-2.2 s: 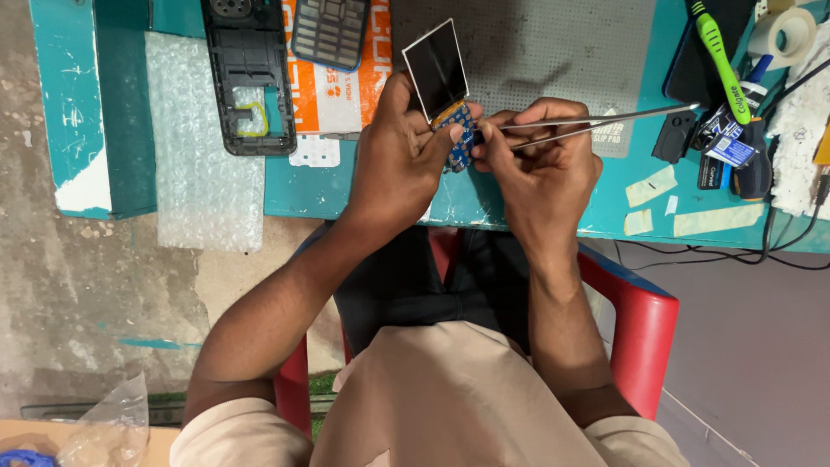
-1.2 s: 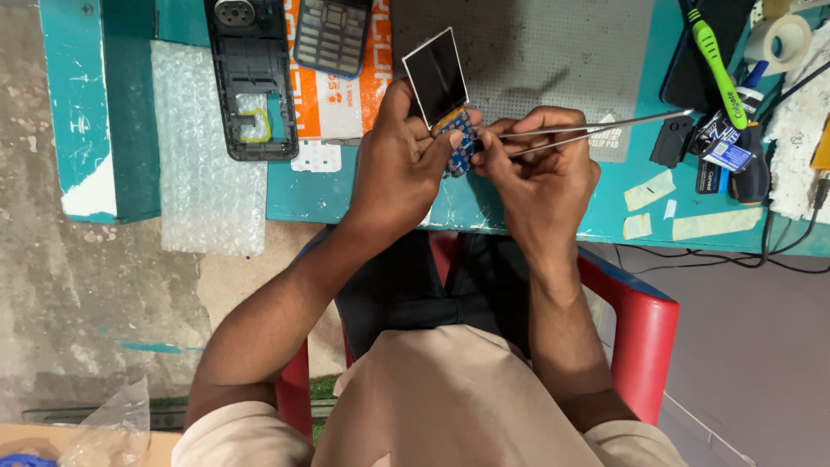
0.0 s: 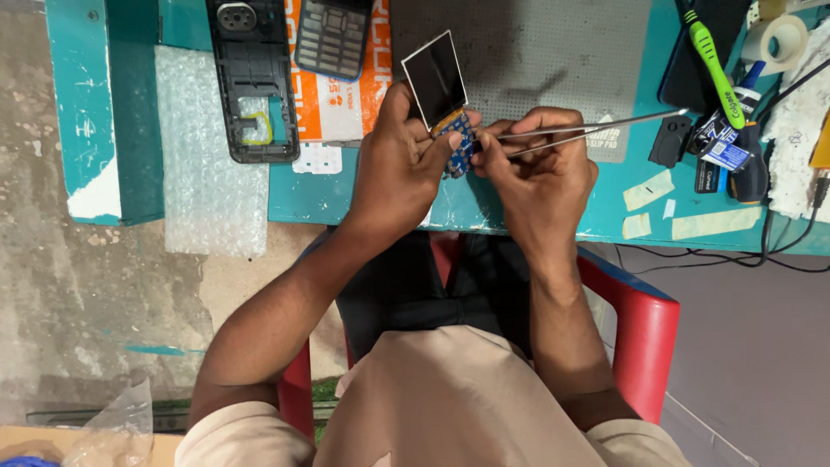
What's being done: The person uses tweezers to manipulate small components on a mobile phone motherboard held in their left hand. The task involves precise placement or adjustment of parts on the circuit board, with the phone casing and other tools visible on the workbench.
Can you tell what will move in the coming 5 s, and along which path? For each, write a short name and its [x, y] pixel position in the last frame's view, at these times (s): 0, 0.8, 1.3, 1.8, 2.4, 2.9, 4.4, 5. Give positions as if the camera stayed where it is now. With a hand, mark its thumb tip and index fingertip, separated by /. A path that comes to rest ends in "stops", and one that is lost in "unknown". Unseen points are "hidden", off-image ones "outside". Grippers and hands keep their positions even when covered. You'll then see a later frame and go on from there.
long metal tweezers: [586, 130] [581, 132] [601, 150] [597, 181] [588, 185] [591, 183] [584, 199] [579, 206]
right hand: [486, 134]/[519, 120] [494, 138]/[523, 120] [516, 147]/[547, 131] [517, 169]/[538, 152] [507, 175]/[547, 155] [512, 176]/[542, 158] [505, 173]/[553, 166] [491, 178]/[538, 175]

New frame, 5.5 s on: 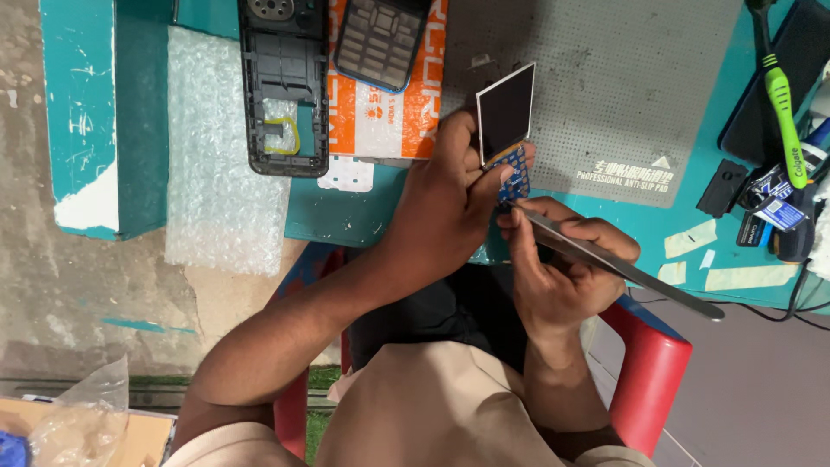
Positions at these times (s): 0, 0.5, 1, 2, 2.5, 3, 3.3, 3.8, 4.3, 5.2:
right hand: [519, 211]/[575, 224] [516, 209]/[568, 223] [512, 211]/[562, 220] stops

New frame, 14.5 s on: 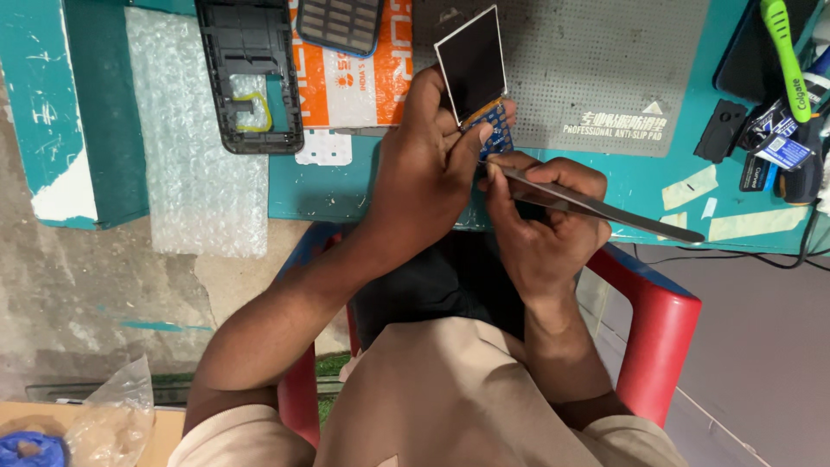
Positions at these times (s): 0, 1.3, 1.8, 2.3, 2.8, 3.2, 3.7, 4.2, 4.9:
left hand: [481, 126]/[459, 83] [482, 122]/[470, 69] [482, 124]/[470, 71] [482, 124]/[467, 65] [479, 123]/[466, 74] [481, 123]/[471, 72] [481, 122]/[468, 74] [481, 121]/[463, 69] [475, 123]/[460, 76]

